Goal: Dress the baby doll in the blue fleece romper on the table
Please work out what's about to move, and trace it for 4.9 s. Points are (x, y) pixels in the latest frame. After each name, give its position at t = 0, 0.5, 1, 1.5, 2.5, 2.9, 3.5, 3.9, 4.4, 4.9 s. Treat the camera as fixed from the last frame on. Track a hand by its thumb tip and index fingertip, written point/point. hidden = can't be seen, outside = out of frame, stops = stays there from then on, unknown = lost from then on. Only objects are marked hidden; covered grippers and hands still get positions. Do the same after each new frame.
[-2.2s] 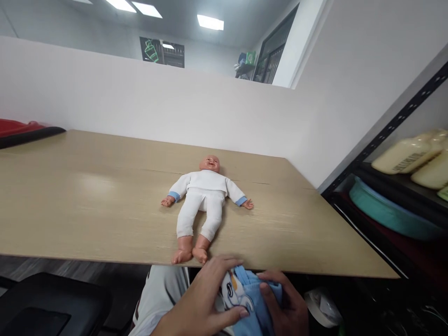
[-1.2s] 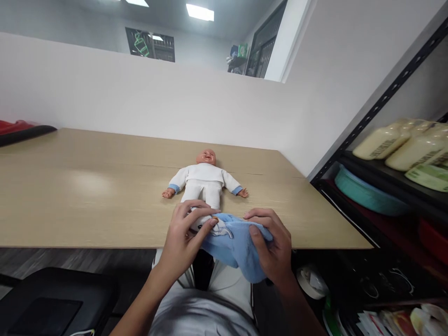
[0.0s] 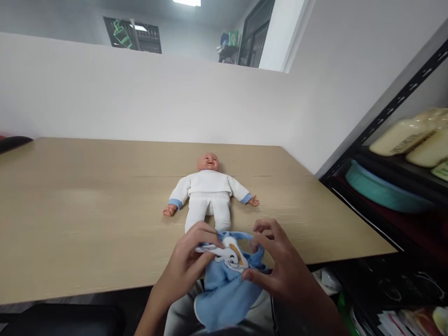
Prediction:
blue fleece romper: (227, 282) (234, 265) (240, 255) (233, 263) (225, 292) (224, 268) (204, 266) (206, 259) (213, 259) (205, 260)
left hand: (215, 251)/(224, 252) (234, 253)/(230, 240) (235, 245)/(231, 227) (231, 249)/(229, 241) (214, 280)/(222, 261) (207, 294)/(218, 256) (191, 270)/(194, 258) (194, 267)/(197, 250) (195, 259)/(197, 237) (188, 255)/(192, 242)
right hand: (242, 275)/(253, 257) (244, 248)/(250, 243) (253, 217)/(255, 216) (241, 254)/(226, 240) (236, 327)/(209, 276) (225, 267)/(215, 264) (214, 275)/(205, 254) (216, 268)/(206, 253) (222, 267)/(204, 243) (219, 268)/(201, 241)

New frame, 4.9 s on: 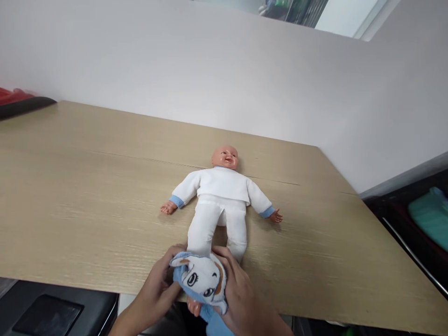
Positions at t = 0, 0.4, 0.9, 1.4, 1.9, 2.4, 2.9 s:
blue fleece romper: (203, 285) (217, 275) (213, 267) (217, 282) (231, 298) (242, 305) (235, 313)
left hand: (184, 272)/(191, 257) (193, 273)/(202, 256) (185, 259)/(189, 241) (189, 263)/(197, 236) (209, 240)/(209, 231) (249, 297)/(241, 276) (239, 330)/(233, 287)
right hand: (218, 297)/(202, 259) (229, 268)/(218, 269) (220, 277)/(215, 249) (239, 318)/(232, 281) (272, 304)/(256, 294) (254, 295)/(263, 293) (250, 292)/(240, 279)

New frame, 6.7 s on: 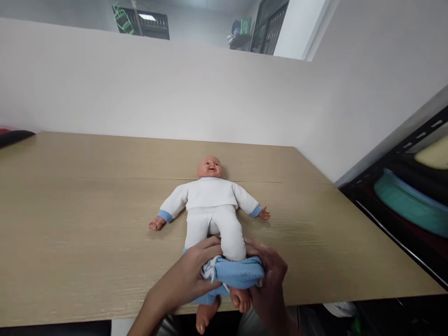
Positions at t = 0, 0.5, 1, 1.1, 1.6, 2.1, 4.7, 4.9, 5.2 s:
blue fleece romper: (234, 273) (221, 259) (221, 262) (220, 261) (216, 247) (212, 230) (217, 220) (215, 218) (210, 217)
left hand: (223, 281)/(235, 272) (214, 266)/(224, 251) (212, 264)/(210, 233) (200, 269)/(196, 241) (195, 232)/(192, 233) (199, 209)/(194, 210) (193, 205)/(197, 204) (190, 200)/(196, 198) (185, 199)/(194, 190)
right hand: (249, 267)/(255, 248) (243, 261)/(239, 256) (251, 253)/(243, 246) (247, 249)/(245, 248) (235, 217)/(237, 218) (231, 201)/(231, 202) unknown

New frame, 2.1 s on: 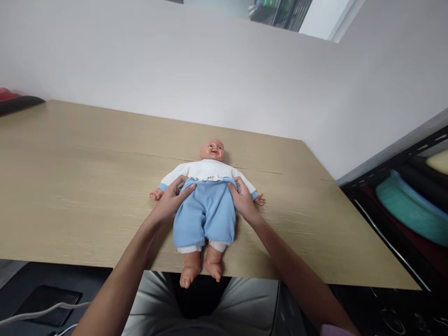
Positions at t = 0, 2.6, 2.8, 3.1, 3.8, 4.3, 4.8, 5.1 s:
blue fleece romper: (207, 207) (213, 199) (212, 197) (207, 196) (204, 194) (203, 193) (202, 189) (197, 190)
baby doll in white outfit: (209, 181) (214, 180) (212, 178) (209, 176) (205, 174) (202, 174) (199, 172) (197, 174)
left hand: (197, 186)/(193, 187) (191, 183)/(196, 183) (189, 178)/(196, 177) (185, 176)/(194, 169) (186, 171)/(194, 173) (186, 174)/(193, 173) (183, 168)/(189, 166) (182, 168)/(180, 169)

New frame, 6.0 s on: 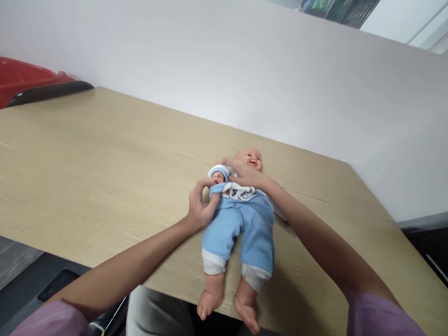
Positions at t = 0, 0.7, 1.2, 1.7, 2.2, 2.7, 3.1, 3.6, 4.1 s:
left hand: (217, 189)/(215, 187) (214, 174)/(201, 179) (220, 199)/(211, 186) (222, 187)/(209, 184) (214, 201)/(211, 186) (195, 186)/(189, 190) (191, 188)/(188, 186) (274, 204)/(276, 196) (278, 211)/(280, 212)
right hand: (227, 178)/(214, 169) (220, 173)/(219, 174) (217, 183)/(218, 183) (218, 172)/(216, 171) (229, 168)/(228, 164) (248, 173)/(247, 169) (263, 199)/(259, 192) (291, 225)/(298, 205) (284, 208)/(288, 201)

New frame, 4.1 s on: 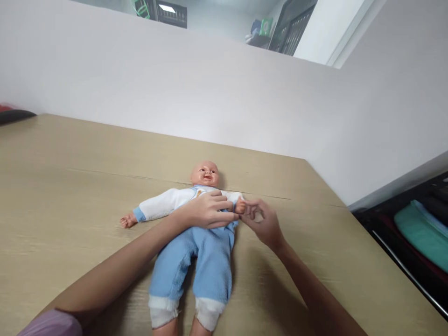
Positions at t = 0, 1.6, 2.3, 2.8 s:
left hand: (231, 220)/(236, 220) (221, 187)/(219, 188) (219, 186)/(217, 183) (181, 207)/(181, 208)

